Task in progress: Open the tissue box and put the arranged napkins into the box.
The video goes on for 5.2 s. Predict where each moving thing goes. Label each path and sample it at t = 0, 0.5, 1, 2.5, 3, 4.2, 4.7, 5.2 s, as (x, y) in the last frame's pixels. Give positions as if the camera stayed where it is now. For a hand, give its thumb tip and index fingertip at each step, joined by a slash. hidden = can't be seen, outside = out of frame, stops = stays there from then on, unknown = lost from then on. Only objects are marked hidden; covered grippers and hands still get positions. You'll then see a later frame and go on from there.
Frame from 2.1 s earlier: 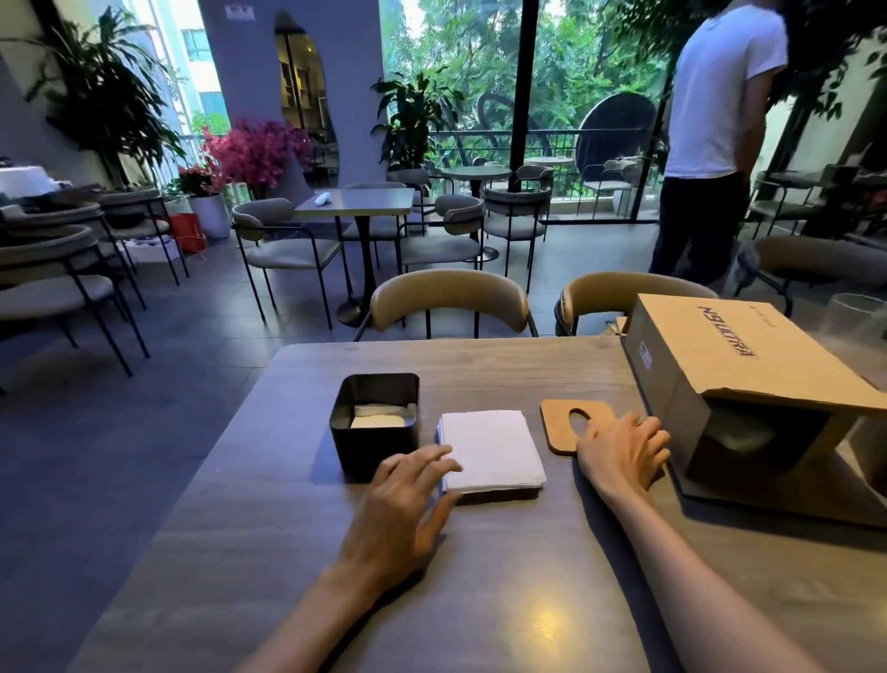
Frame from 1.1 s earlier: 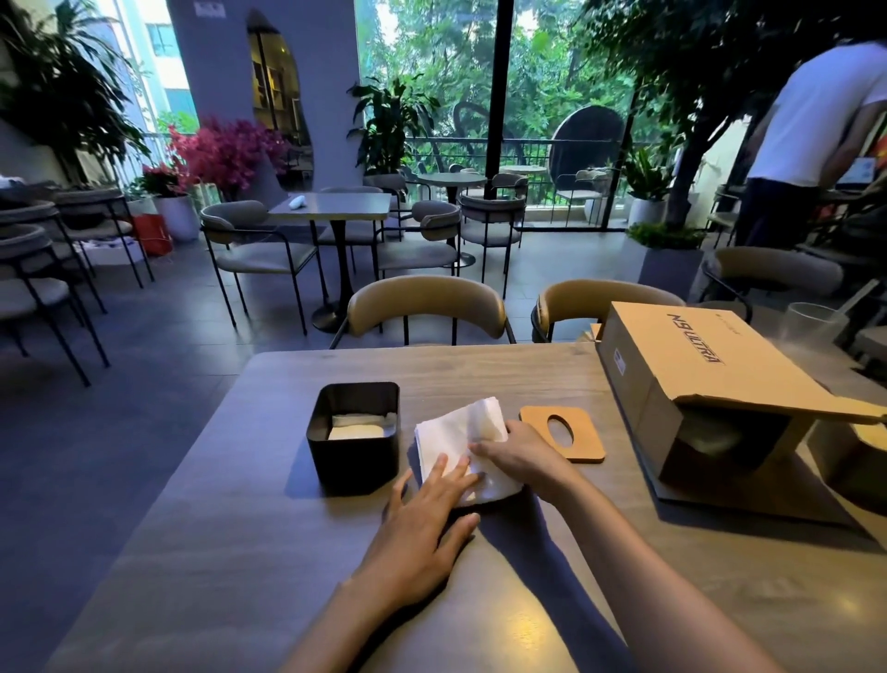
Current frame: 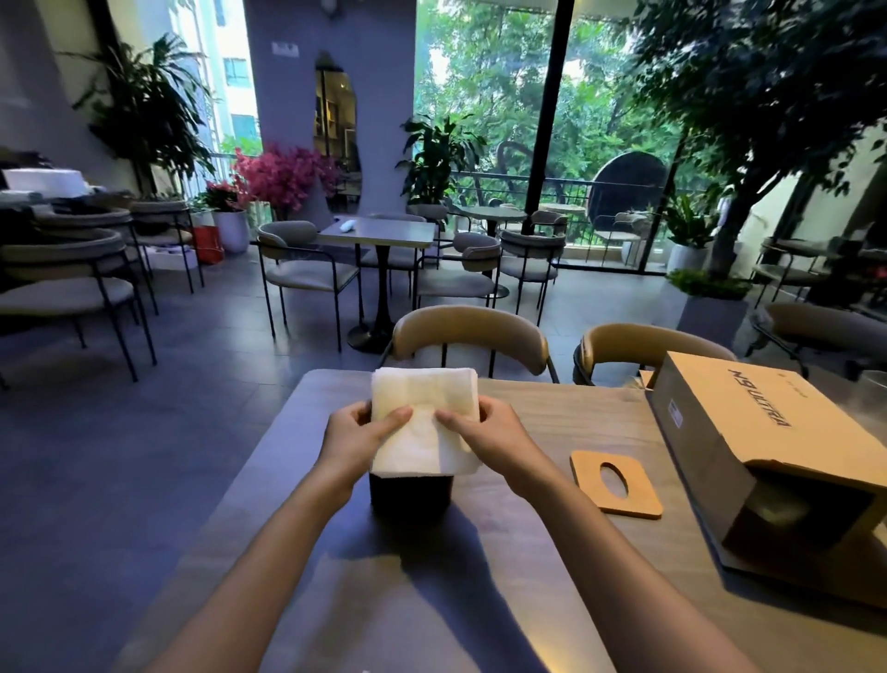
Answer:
white napkin stack: (424, 420) (411, 425) (415, 433) (428, 451) (435, 454) (424, 457) stops
left hand: (410, 411)/(400, 407) (391, 409)/(378, 394) (382, 418)/(380, 411) (404, 428)/(394, 400) (427, 460)/(437, 428) (423, 469)/(427, 447) (421, 449)/(427, 430) (401, 463)/(403, 452)
right hand: (439, 409)/(443, 405) (425, 421)/(451, 409) (449, 415)/(461, 422) (452, 440)/(480, 429) (432, 463)/(415, 422) (448, 462)/(442, 457) (448, 456)/(437, 432) (455, 452)/(455, 432)

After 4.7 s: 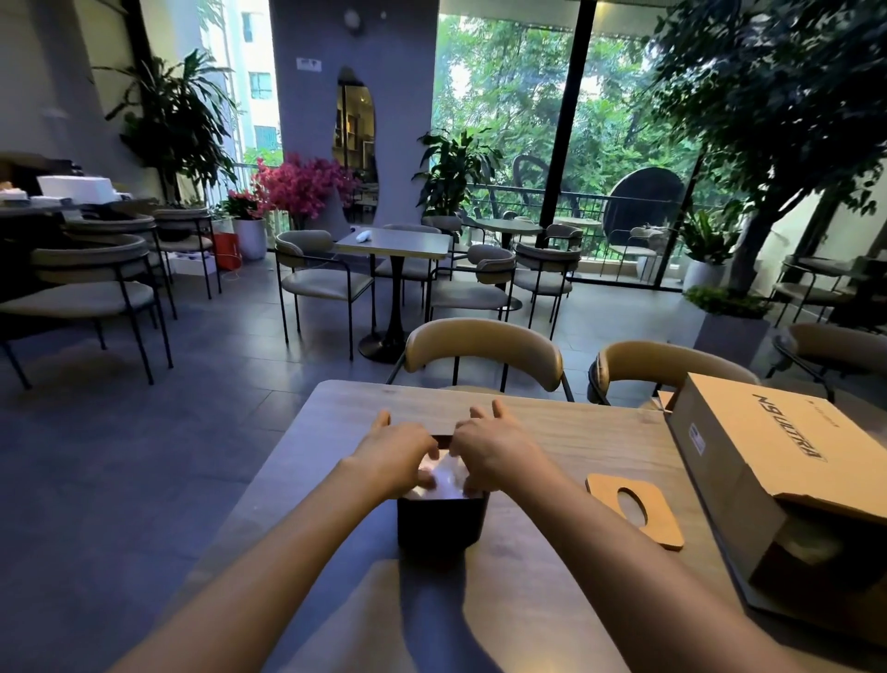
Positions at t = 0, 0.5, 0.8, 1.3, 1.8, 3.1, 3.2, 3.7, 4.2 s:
left hand: (434, 467)/(440, 448) (413, 482)/(415, 469) (410, 471)/(419, 464) (413, 466)/(418, 443) (418, 468)/(424, 453) (419, 480)/(416, 443) (414, 480)/(414, 444) (441, 465)/(439, 436) (416, 466)/(431, 452)
right hand: (461, 475)/(450, 450) (469, 471)/(469, 450) (468, 467)/(466, 450) (468, 472)/(470, 451) (465, 479)/(458, 453) (466, 481)/(471, 463) (467, 482)/(468, 461) (464, 482)/(472, 448) (463, 479)/(456, 453)

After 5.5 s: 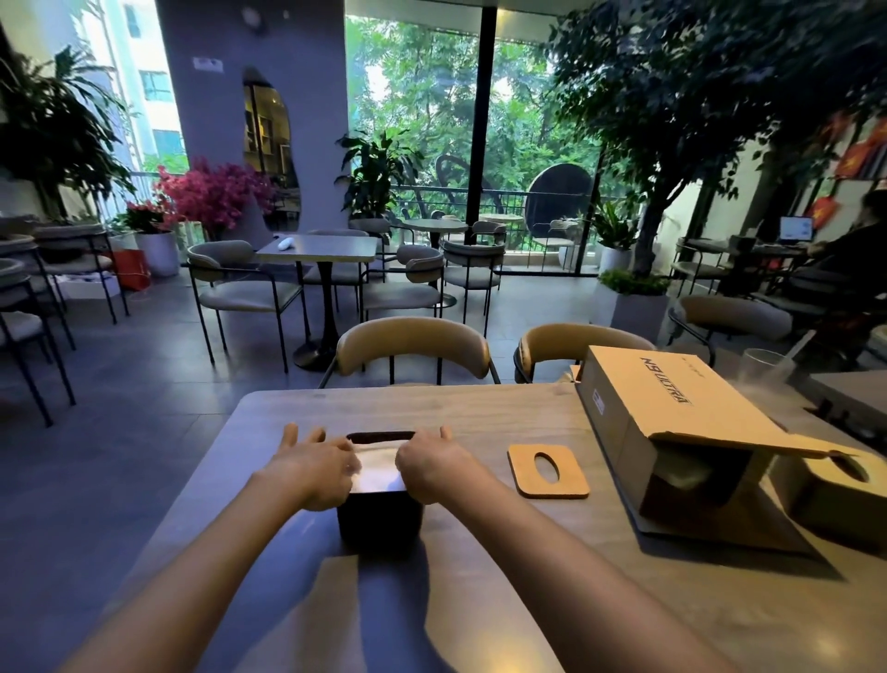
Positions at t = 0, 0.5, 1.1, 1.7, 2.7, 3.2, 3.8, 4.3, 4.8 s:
white napkin stack: (377, 468) (382, 477) (383, 474) (382, 473) (396, 466) stops
white napkin stack: (685, 469) (685, 469) (685, 469) (685, 469) hidden hidden (661, 476) (672, 514) (629, 520)
left hand: (352, 470)/(364, 461) (372, 464)/(387, 439) (354, 466)/(373, 452) (359, 465)/(352, 477) (530, 492)/(527, 483) (727, 589)/(731, 567) (710, 548)/(715, 529) (671, 544)/(670, 541) (637, 515)/(621, 522)
right hand: (419, 470)/(411, 460) (399, 464)/(403, 442) (418, 473)/(414, 450) (416, 471)/(420, 465) (614, 477)/(619, 490) (683, 485)/(683, 469) (677, 456)/(683, 443) (708, 525)/(708, 538) (646, 519)/(651, 489)

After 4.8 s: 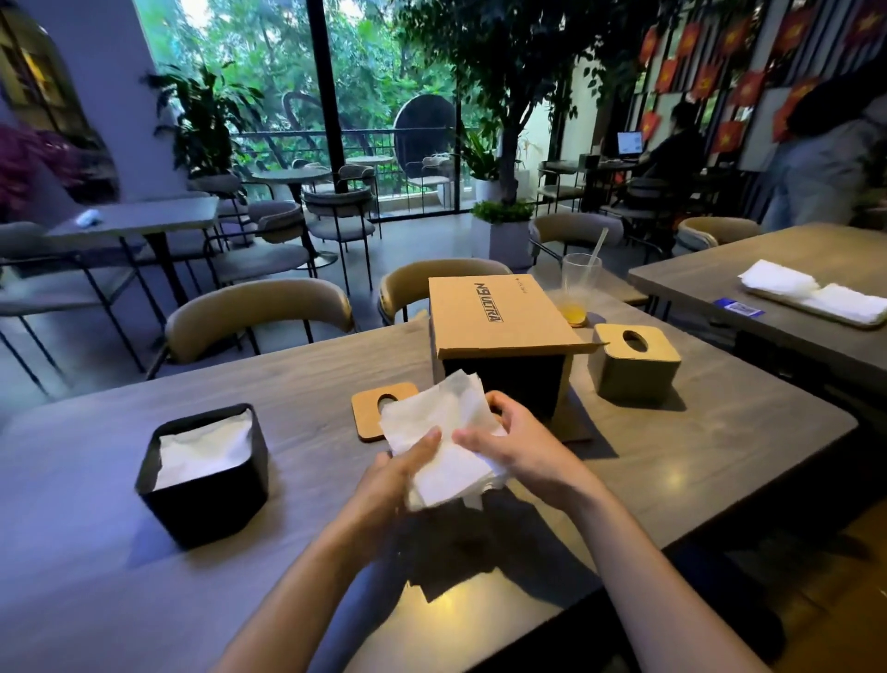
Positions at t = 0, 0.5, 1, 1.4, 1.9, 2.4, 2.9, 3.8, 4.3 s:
white napkin stack: (443, 438) (274, 449) (239, 511) (236, 510) (173, 426) (190, 442) (185, 446) (188, 450) (191, 456)
left hand: (441, 433)/(442, 442) (282, 452)/(282, 440) (232, 496)/(215, 474) (219, 505)/(226, 483) (139, 420)/(145, 420) (174, 441)/(156, 418) (192, 466)/(196, 427) (175, 470)/(195, 432) (166, 472)/(196, 437)
right hand: (448, 434)/(460, 405) (311, 431)/(322, 405) (286, 483)/(287, 461) (288, 469)/(274, 468) (220, 387)/(232, 398) (235, 420)/(249, 400) (228, 458)/(213, 420) (239, 455)/(231, 440) (232, 457)/(229, 440)

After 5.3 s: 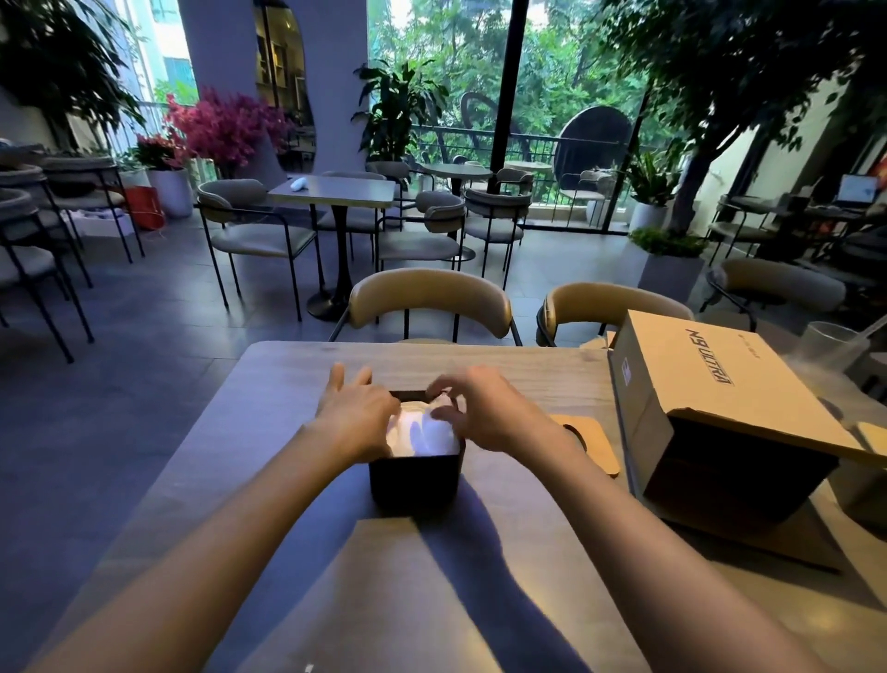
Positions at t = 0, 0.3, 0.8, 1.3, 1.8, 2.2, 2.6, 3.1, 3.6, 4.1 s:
wooden lid with oval slot: (585, 443) (590, 444) (579, 441) (428, 399) (418, 421) (421, 427) stops
black square tissue box: (416, 465) (423, 458) (423, 469) (416, 484) (412, 480) (416, 486) (424, 487) (419, 486) (423, 486) (418, 475)
left hand: (392, 430)/(396, 408) (422, 424)/(419, 387) (422, 441)/(413, 402) (382, 409)/(382, 382) (387, 407)/(384, 378) (393, 415)/(393, 389) (393, 422)/(397, 395) (397, 421)/(402, 392) (411, 414)/(392, 390) (408, 423)/(398, 390)
right hand: (439, 411)/(432, 392) (514, 437)/(536, 423) (549, 439)/(557, 429) (433, 425)/(428, 412) (429, 444)/(413, 427) (434, 450)/(417, 438) (446, 402)/(450, 382) (445, 415)/(452, 387) (447, 419)/(450, 403) (449, 410)/(436, 405)

